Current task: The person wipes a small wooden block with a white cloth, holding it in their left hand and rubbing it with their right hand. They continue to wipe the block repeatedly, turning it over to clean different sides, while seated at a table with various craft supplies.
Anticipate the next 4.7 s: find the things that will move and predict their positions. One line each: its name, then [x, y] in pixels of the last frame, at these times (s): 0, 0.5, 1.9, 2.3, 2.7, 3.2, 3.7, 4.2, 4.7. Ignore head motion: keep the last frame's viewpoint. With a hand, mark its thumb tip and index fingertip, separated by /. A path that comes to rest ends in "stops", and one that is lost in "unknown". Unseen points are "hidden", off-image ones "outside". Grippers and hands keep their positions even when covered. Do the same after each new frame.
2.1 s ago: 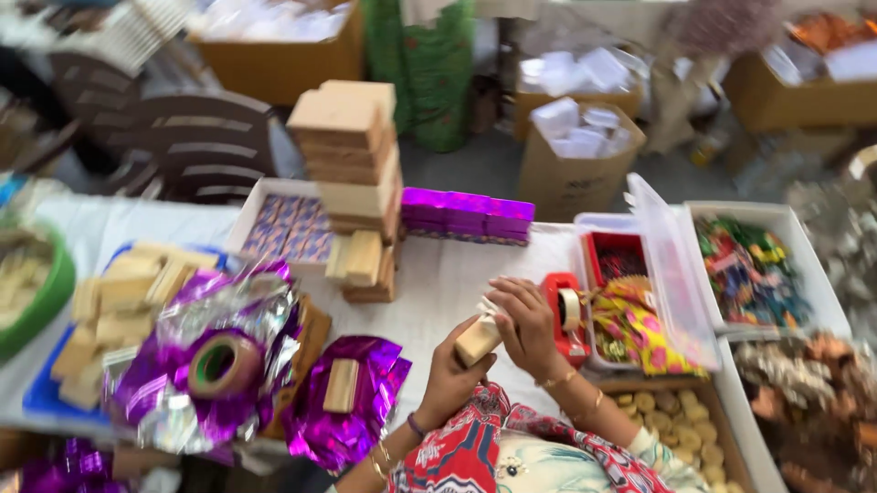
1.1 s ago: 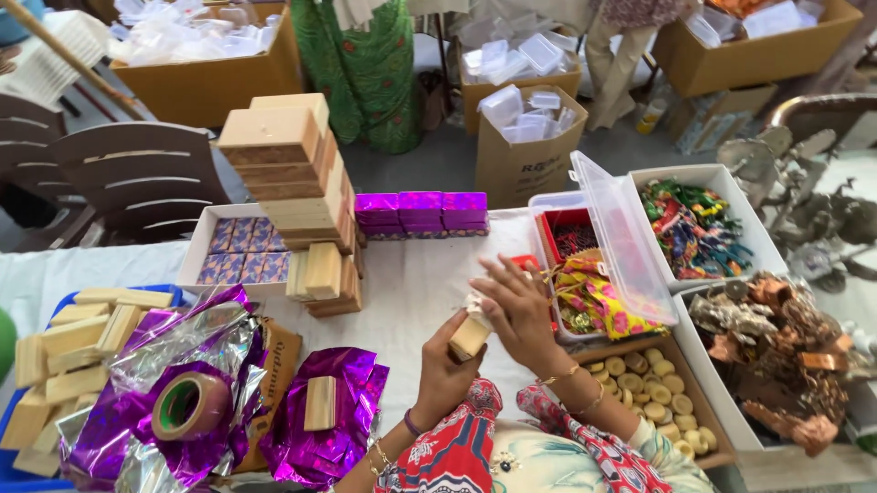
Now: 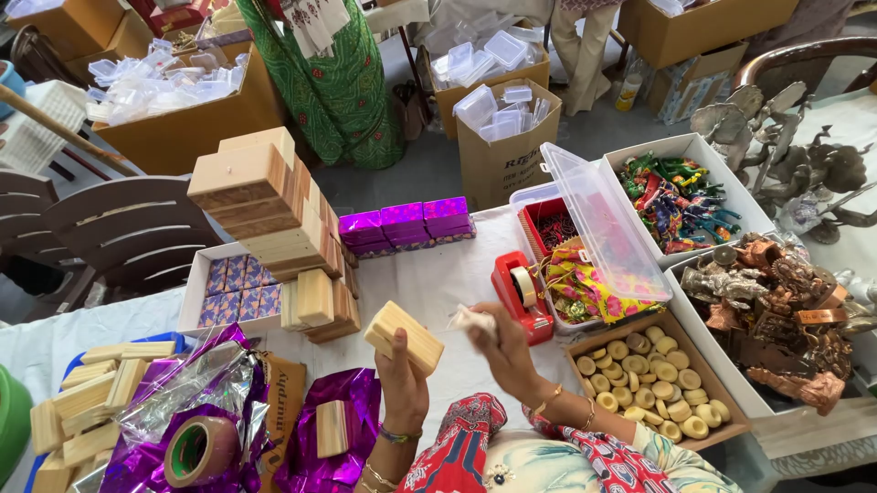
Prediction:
small wooden box with swivel lid: [404, 338] [417, 333] [445, 333] [449, 369] [441, 355] [421, 318] [403, 331] [397, 324] [436, 341]
white cloth: [474, 320] [430, 358] [451, 328] [462, 333] [454, 320] [439, 355] [426, 355] [413, 333] [409, 295]
left hand: [400, 336]/[409, 323] [407, 346]/[429, 322] [419, 339]/[421, 302] outside [295, 343]/[265, 323] [410, 337]/[414, 292] [378, 352]/[388, 303] [379, 338]/[389, 299] [423, 347]/[430, 317]
right hand: [469, 328]/[467, 316] [434, 370]/[428, 319] [438, 349]/[436, 301] [450, 348]/[444, 313] [442, 335]/[441, 302] [442, 368]/[444, 320] [428, 378]/[423, 327] [419, 359]/[409, 320] [416, 314]/[402, 284]

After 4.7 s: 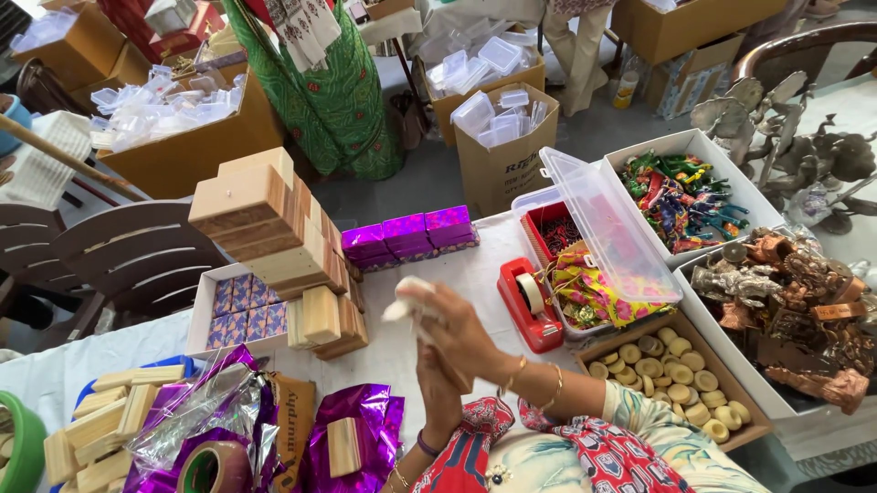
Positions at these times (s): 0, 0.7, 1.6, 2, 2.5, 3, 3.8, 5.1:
small wooden box with swivel lid: [438, 342] [430, 330] [474, 356] [475, 361] [443, 324] [447, 371] [411, 341] [389, 307]
white cloth: [408, 299] [433, 321] [465, 323] [449, 316] [429, 369] [433, 329] [443, 286] [427, 336]
left hand: [425, 349]/[431, 318] [423, 349]/[429, 316] [451, 335]/[471, 313] [452, 339]/[472, 320] [427, 335]/[448, 300] [421, 344]/[431, 317] [357, 314]/[384, 280] [368, 325]/[376, 281]
right hand: [416, 317]/[400, 288] [430, 335]/[425, 301] [462, 338]/[451, 307] [447, 333]/[433, 304] [437, 404]/[415, 376] [440, 349]/[428, 323] [461, 316]/[458, 293] [436, 371]/[430, 332]

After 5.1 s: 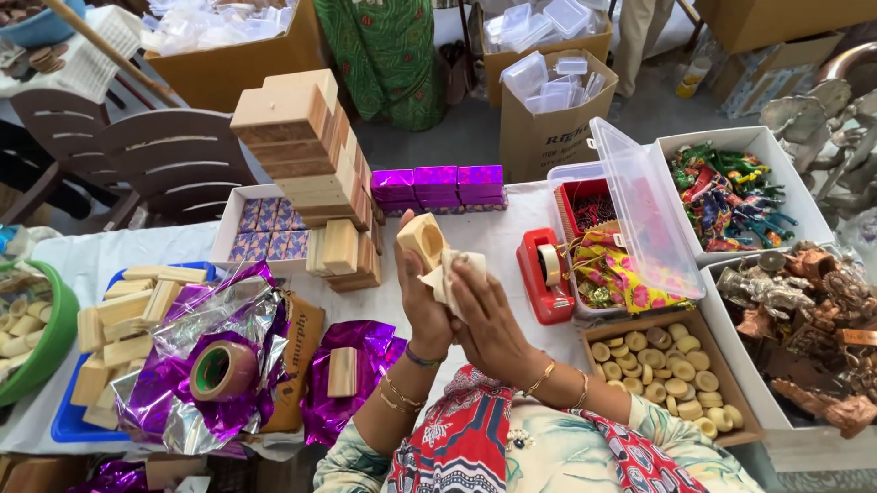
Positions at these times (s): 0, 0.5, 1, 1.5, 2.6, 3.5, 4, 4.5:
small wooden box with swivel lid: [423, 244] [430, 261] [453, 261] [501, 340] [491, 329] [495, 326] [487, 318] [504, 278]
white cloth: [455, 278] [479, 267] [462, 291] [464, 294] [456, 227] [465, 215] [490, 226] [557, 206]
left hand: [401, 256]/[413, 218] [412, 257]/[383, 226] [431, 264]/[447, 229] [472, 295]/[494, 302] [453, 282]/[472, 259] [461, 280]/[475, 258] [486, 278]/[479, 238] [421, 288]/[436, 266]
right hand: [457, 313]/[459, 274] [465, 281]/[489, 277] [462, 308]/[465, 256] [456, 287]/[463, 286] [479, 267]/[455, 231] [489, 265]/[478, 216] [504, 266]/[498, 231] [554, 237]/[559, 214]

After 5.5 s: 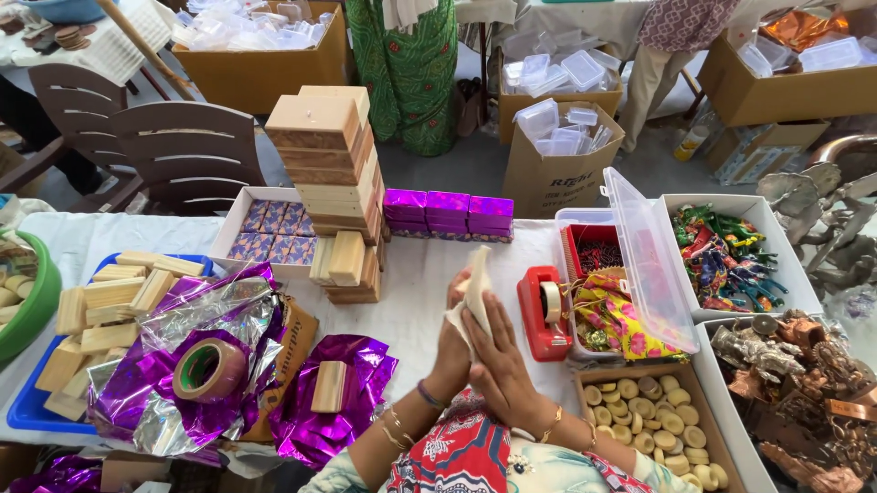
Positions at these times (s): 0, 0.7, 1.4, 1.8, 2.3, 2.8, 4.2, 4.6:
small wooden box with swivel lid: [466, 299] [478, 312] [453, 300] [498, 318] [489, 342] [527, 359] [491, 347] [474, 354]
white cloth: [473, 294] [473, 257] [475, 278] [497, 294] [479, 295] [519, 322] [486, 297] [470, 330]
left hand: [459, 297]/[473, 271] [457, 310]/[473, 280] [427, 300]/[447, 263] [513, 341]/[463, 279] [480, 329]/[493, 305] [300, 282]/[237, 284] [503, 364]/[495, 342] [495, 367]/[493, 348]
right hand: [482, 348]/[479, 302] [484, 306]/[493, 259] [464, 345]/[472, 298] [508, 294]/[502, 303] [483, 336]/[477, 302] [542, 293]/[522, 308] [507, 318]/[495, 311] [487, 329]/[472, 309]

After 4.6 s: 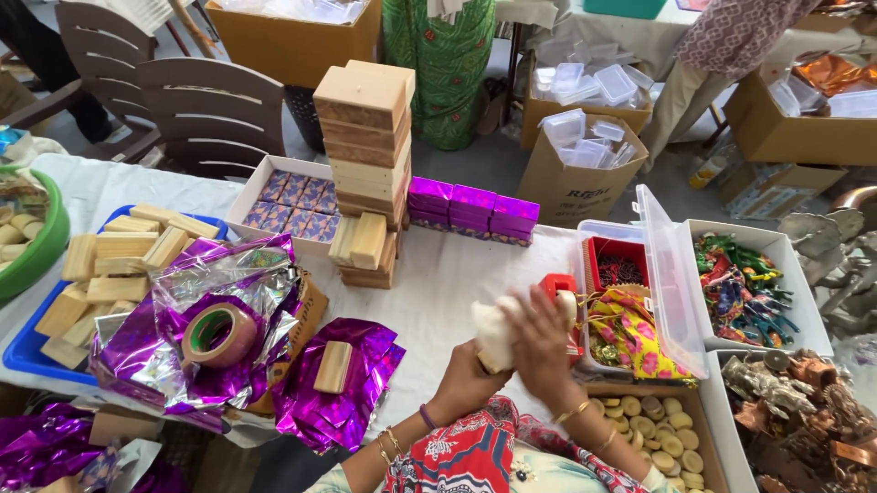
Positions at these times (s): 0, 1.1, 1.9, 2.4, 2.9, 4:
small wooden box with swivel lid: [492, 356] [485, 357] [492, 315] [488, 292] [515, 314] [514, 316]
white cloth: [495, 331] [481, 342] [502, 306] [512, 299] [535, 300] [537, 275]
left hand: [512, 372]/[512, 352] [506, 369]/[507, 355] [501, 326]/[490, 301] [484, 303]/[489, 285] [508, 334]/[504, 300] [513, 313]/[511, 301]
right hand: [512, 332]/[499, 310] [500, 327]/[502, 326] [525, 309]/[505, 298] [507, 332]/[500, 303] [529, 351]/[533, 307] [529, 306]/[528, 277]

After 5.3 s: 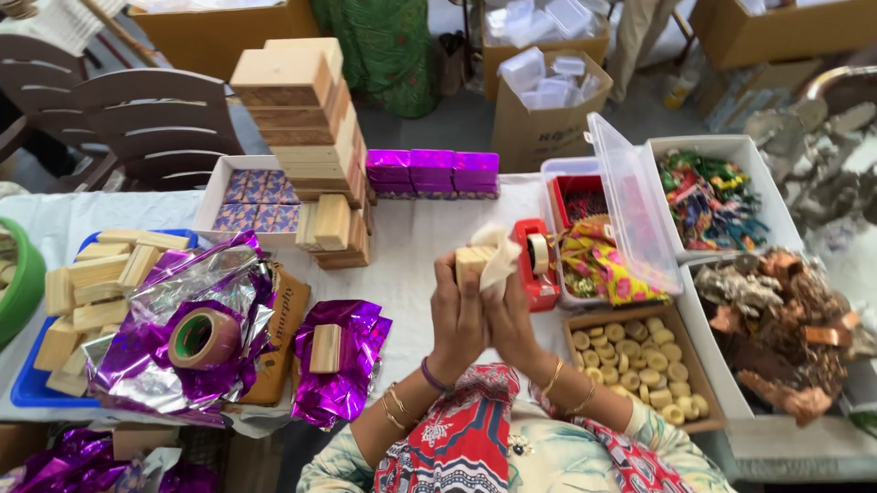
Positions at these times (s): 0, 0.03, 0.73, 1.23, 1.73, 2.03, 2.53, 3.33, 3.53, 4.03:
small wooden box with swivel lid: [473, 268] [475, 277] [485, 300] [432, 251] [460, 298] [482, 315] [439, 301] [434, 296] [434, 298] [424, 299]
white cloth: [499, 256] [497, 251] [475, 261] [448, 311] [651, 334] stops
small round wooden pots: hidden hidden hidden hidden hidden hidden hidden hidden [600, 339] [469, 313]
left hand: [470, 273]/[469, 257] [476, 279]/[473, 263] [490, 307]/[477, 268] [405, 234]/[425, 234] [474, 307]/[460, 282] [482, 318]/[478, 304] [399, 306]/[391, 302] [408, 316]/[400, 308] [406, 320]/[400, 315] [452, 347]/[450, 336]
right hand: [489, 288]/[494, 252] [495, 278]/[497, 244] [475, 257]/[483, 251] [453, 309]/[446, 306] [554, 328]/[586, 297] [480, 340]/[490, 299] [492, 308]/[502, 284] [596, 352]/[592, 336] [598, 344]/[602, 337] [469, 308]/[467, 305]

